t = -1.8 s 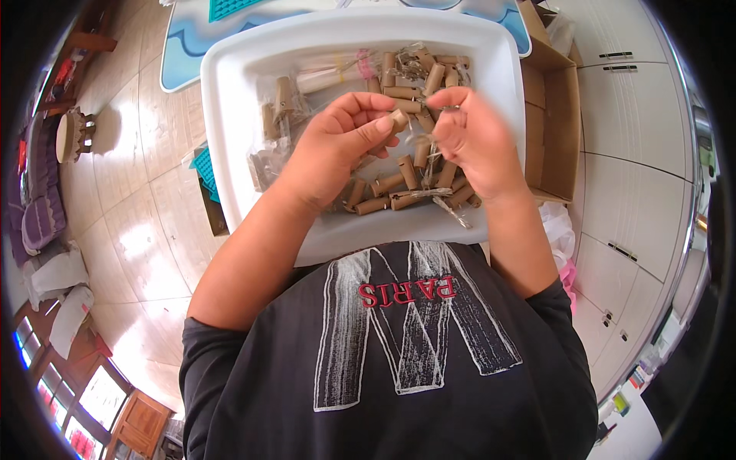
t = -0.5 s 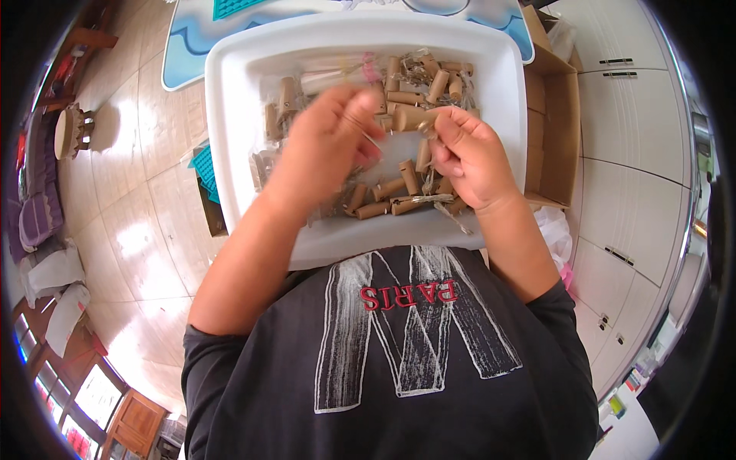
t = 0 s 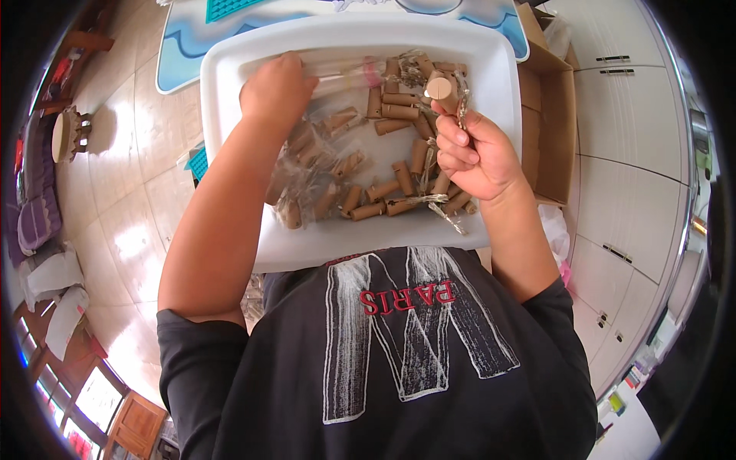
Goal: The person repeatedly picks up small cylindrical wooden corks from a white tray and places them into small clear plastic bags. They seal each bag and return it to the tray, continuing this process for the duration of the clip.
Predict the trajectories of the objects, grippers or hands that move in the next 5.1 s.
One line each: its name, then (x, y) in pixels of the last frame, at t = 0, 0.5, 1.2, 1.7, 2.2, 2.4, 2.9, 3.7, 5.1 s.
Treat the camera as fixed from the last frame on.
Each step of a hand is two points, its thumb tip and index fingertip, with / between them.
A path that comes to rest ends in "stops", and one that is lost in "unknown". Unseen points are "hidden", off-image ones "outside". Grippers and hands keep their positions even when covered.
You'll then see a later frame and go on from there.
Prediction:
wooden cylinder with twine cord: (442, 92) (440, 96) (438, 93) (436, 103) (402, 132) (400, 145) (375, 167) (395, 163) (391, 166)
bundle of clear plastic bags: (342, 78) (318, 58) (323, 96) stops
small clear plastic bag: hidden hidden (269, 106) (362, 129) (362, 149) (364, 173) (370, 172) (393, 163) (394, 161)
left hand: (305, 79)/(294, 70) (286, 46)/(274, 31) (252, 109)/(252, 92) (347, 119)/(340, 123) (377, 144)/(372, 134) (384, 157)/(382, 146) (386, 138)/(387, 133) (389, 132)/(397, 123) (367, 123)/(374, 125)
right hand: (467, 102)/(437, 107) (469, 102)/(439, 109) (468, 100)/(439, 107) (443, 120)/(451, 96) (419, 142)/(415, 118) (413, 154)/(402, 132) (395, 152)/(402, 143) (415, 131)/(418, 122) (419, 129)/(412, 128)

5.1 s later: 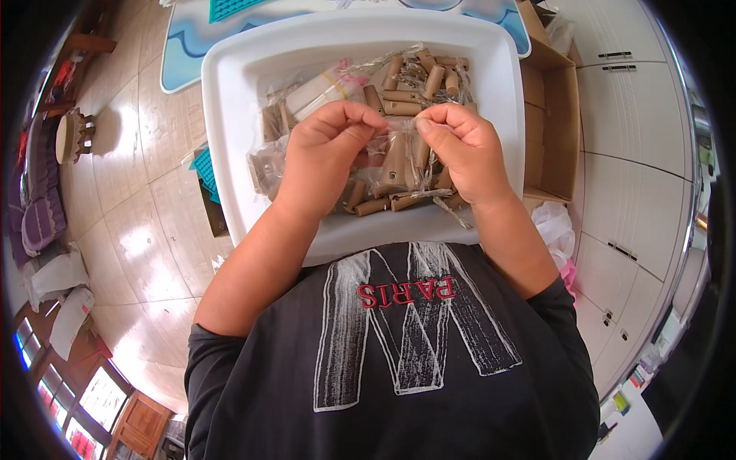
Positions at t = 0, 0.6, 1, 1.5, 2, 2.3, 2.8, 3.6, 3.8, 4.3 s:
wooden cylinder with twine cord: (394, 161) (318, 141) hidden hidden hidden hidden hidden hidden hidden hidden
wooden cylinder with twine cord: (411, 174) (411, 174) (411, 174) (398, 159) (384, 143) (389, 146) (401, 143) (371, 117) (373, 119) (374, 147)
small clear plastic bag: (398, 156) (326, 137) hidden hidden hidden hidden hidden hidden hidden hidden
left hand: (370, 119)/(377, 120) (311, 111)/(312, 102) (382, 176)/(375, 164) (403, 178)/(414, 173) (387, 160)/(388, 133) (390, 156)/(388, 128) (388, 155)/(392, 130) (351, 111)/(363, 101) (346, 113)/(362, 102) (358, 131)/(372, 128)
right hand: (422, 125)/(415, 124) (455, 96)/(439, 101) (499, 81)/(475, 84) unknown

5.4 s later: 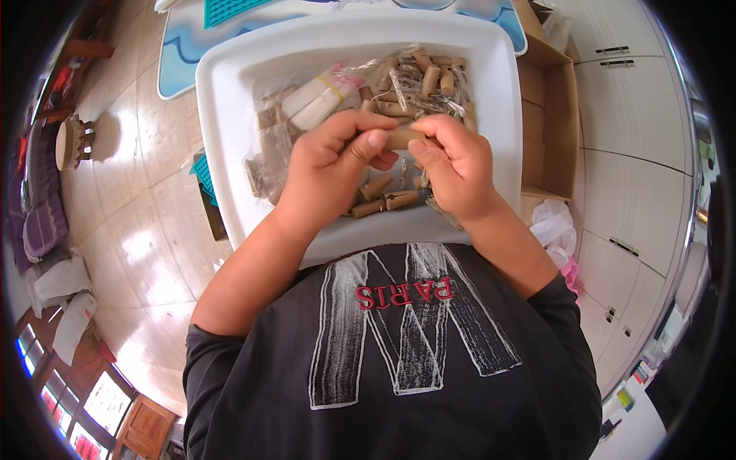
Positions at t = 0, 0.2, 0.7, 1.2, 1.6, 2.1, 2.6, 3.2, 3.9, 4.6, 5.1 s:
wooden cylinder with twine cord: (401, 139) (385, 124) (367, 112) (374, 112) (405, 150) (400, 135) (415, 115) (432, 102) (393, 141) (382, 142) (370, 172)
small clear plastic bag: hidden hidden hidden hidden hidden hidden hidden (353, 146) (362, 177) (369, 173) (373, 168)
left hand: (378, 131)/(389, 123) (349, 104)/(377, 121) (326, 98)/(367, 114) (356, 115)/(364, 108) (390, 150)/(392, 145) (362, 115)/(369, 125) (285, 101)/(275, 104) (339, 127)/(332, 130) (376, 158)/(370, 147) (382, 145)/(389, 139) (375, 132)/(386, 130)
right hand: (407, 145)/(412, 129) (435, 114)/(428, 98) (406, 138)/(410, 159) (428, 116)/(426, 115) (458, 101)/(452, 100) (410, 137)/(409, 117) (429, 128)/(429, 100) (439, 119)/(449, 94) (415, 147)/(404, 123) (406, 144)/(413, 121) (416, 129)/(413, 126)

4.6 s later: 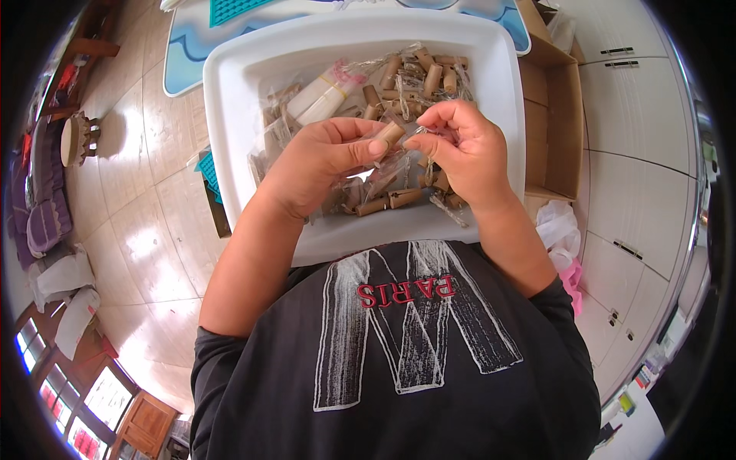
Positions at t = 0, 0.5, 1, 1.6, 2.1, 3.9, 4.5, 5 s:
wooden cylinder with twine cord: (385, 139) (374, 169) (386, 165) (389, 153) (397, 173) (386, 162) (268, 139) (268, 139)
small clear plastic bag: (373, 170) (377, 165) (393, 161) (396, 147) (408, 164) (386, 158) (270, 139) (270, 139)
left hand: (385, 142)/(393, 136) (378, 130)/(390, 128) (394, 132)/(404, 122) (388, 132)/(398, 124) (399, 142)/(410, 130) (370, 135)/(372, 130) (374, 174)/(367, 161) (378, 173)/(376, 155)
right hand: (409, 141)/(416, 119) (419, 127)/(416, 123) (409, 126)/(411, 113) (432, 110)/(436, 103) (430, 106)/(437, 101) (410, 119)/(403, 124) (467, 84)/(447, 87) (443, 100)/(427, 104)

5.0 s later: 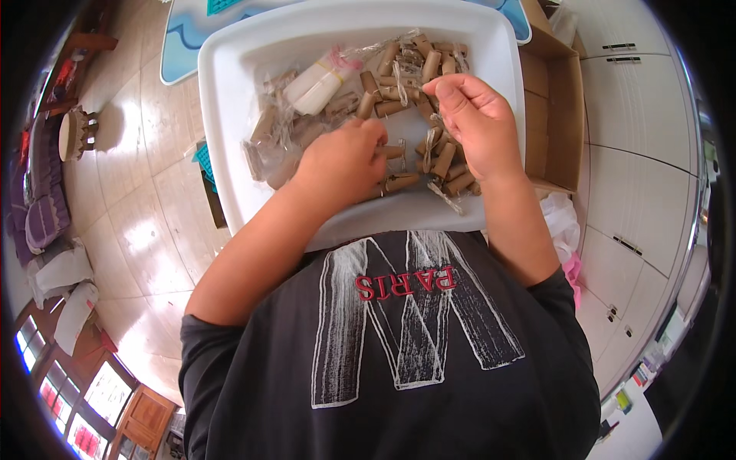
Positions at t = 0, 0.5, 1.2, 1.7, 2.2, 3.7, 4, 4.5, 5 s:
wooden cylinder with twine cord: (388, 152) (377, 84) (403, 90) (418, 91) (425, 89) (403, 104) (395, 119) (376, 133) (383, 130)
left hand: (376, 159)/(374, 140) (355, 85)/(356, 73) (385, 101)/(383, 85) (301, 70)/(280, 66) (284, 71)/(273, 68) (384, 124)/(377, 119) (384, 130)/(381, 121) (382, 117)/(382, 100) (376, 105)/(387, 99)
right hand: (441, 83)/(426, 87) (416, 110)/(412, 100) (419, 108)/(419, 92) (433, 95)/(430, 79) (442, 91)/(434, 76) (420, 109)/(415, 89) (409, 122)/(403, 106) (398, 127)/(402, 113) (410, 114)/(406, 108)

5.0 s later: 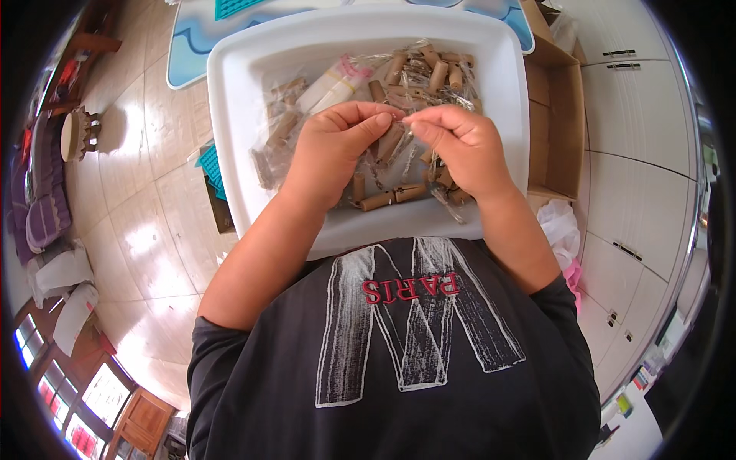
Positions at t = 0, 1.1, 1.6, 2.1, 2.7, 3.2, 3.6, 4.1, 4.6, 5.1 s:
wooden cylinder with twine cord: (390, 140) (393, 144) (403, 151) (366, 133) hidden hidden hidden hidden hidden hidden
wooden cylinder with twine cord: (359, 187) (359, 187) (359, 187) (359, 187) (368, 177) (376, 168) (383, 160) (409, 173) (411, 137) (432, 127)
small clear plastic bag: (391, 146) (397, 138) (406, 149) (365, 129) hidden hidden hidden hidden hidden hidden
left hand: (384, 116)/(394, 110) (378, 113)/(380, 111) (371, 116)/(383, 115) (344, 103)/(337, 80) (361, 168)/(357, 153) (386, 174)/(381, 165) (395, 125)/(391, 136) (414, 136)/(418, 139) (392, 126)/(407, 126) (351, 82)/(333, 72)
right hand: (417, 125)/(412, 120) (452, 95)/(442, 97) (426, 118)/(419, 117) (456, 100)/(448, 104) (527, 209)/(516, 220) (522, 220)/(526, 219) (575, 195)/(593, 183) (434, 146)/(438, 127) (446, 146)/(441, 128) (444, 140)/(445, 118)

